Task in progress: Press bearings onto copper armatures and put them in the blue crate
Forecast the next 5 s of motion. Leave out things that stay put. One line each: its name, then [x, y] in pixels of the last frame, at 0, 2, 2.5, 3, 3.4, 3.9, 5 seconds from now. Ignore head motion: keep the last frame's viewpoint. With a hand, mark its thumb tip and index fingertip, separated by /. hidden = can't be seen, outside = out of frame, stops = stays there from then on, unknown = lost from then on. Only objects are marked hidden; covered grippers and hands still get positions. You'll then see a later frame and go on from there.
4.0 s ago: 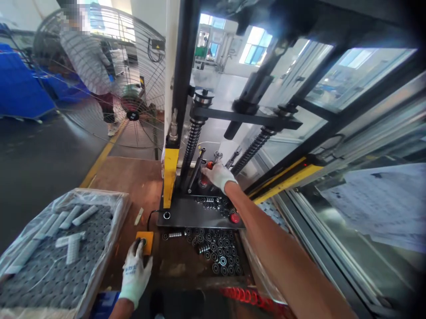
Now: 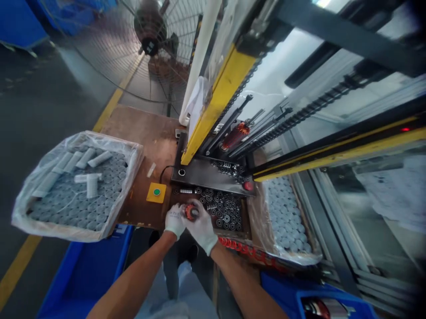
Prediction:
copper armature: [236, 136] outside outside outside hidden hidden hidden
copper armature: [191, 212] hidden hidden [198, 216] [222, 214] [234, 222] [265, 198]
right hand: [185, 213]/[190, 202] outside unknown

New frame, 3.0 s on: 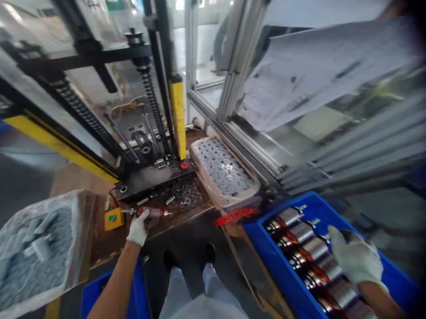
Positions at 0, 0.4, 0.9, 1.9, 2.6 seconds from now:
copper armature: [152, 213] [163, 199] [176, 198] [165, 169] [134, 137]
left hand: [150, 208]/[148, 205] [162, 203]/[164, 202] [157, 173]/[158, 167] unknown
right hand: [315, 212]/[304, 223] [162, 202]/[166, 193] [167, 197]/[171, 191] [159, 167]/[163, 164] [133, 133]/[140, 135]

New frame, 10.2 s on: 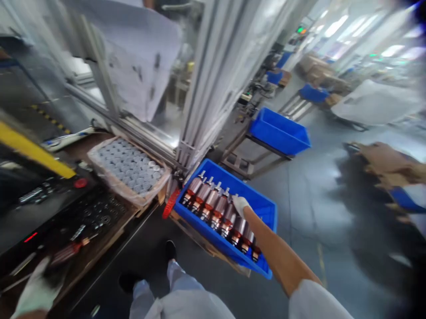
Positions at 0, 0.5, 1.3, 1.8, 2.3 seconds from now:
copper armature: hidden [31, 251] [73, 230] [69, 220] outside

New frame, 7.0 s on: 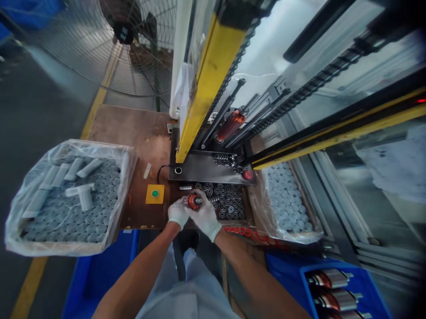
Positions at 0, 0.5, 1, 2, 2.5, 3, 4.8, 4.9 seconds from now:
copper armature: [230, 125] [230, 125] [230, 125] outside outside outside hidden hidden
copper armature: [194, 202] [221, 210] [210, 212] hidden hidden [198, 204] [272, 167] [270, 149]
right hand: [186, 207]/[190, 194] [218, 206]/[219, 202] unknown

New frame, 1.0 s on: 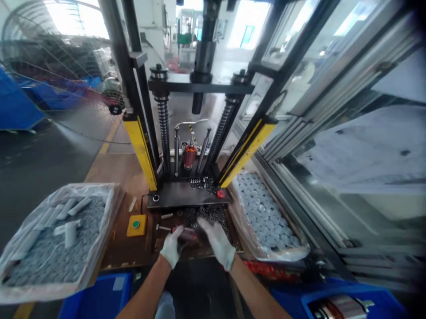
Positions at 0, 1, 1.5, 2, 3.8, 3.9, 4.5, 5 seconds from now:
copper armature: [190, 157] outside outside outside hidden hidden hidden hidden
copper armature: [186, 235] hidden hidden [172, 226] [211, 180] [207, 167] [191, 155] [186, 153]

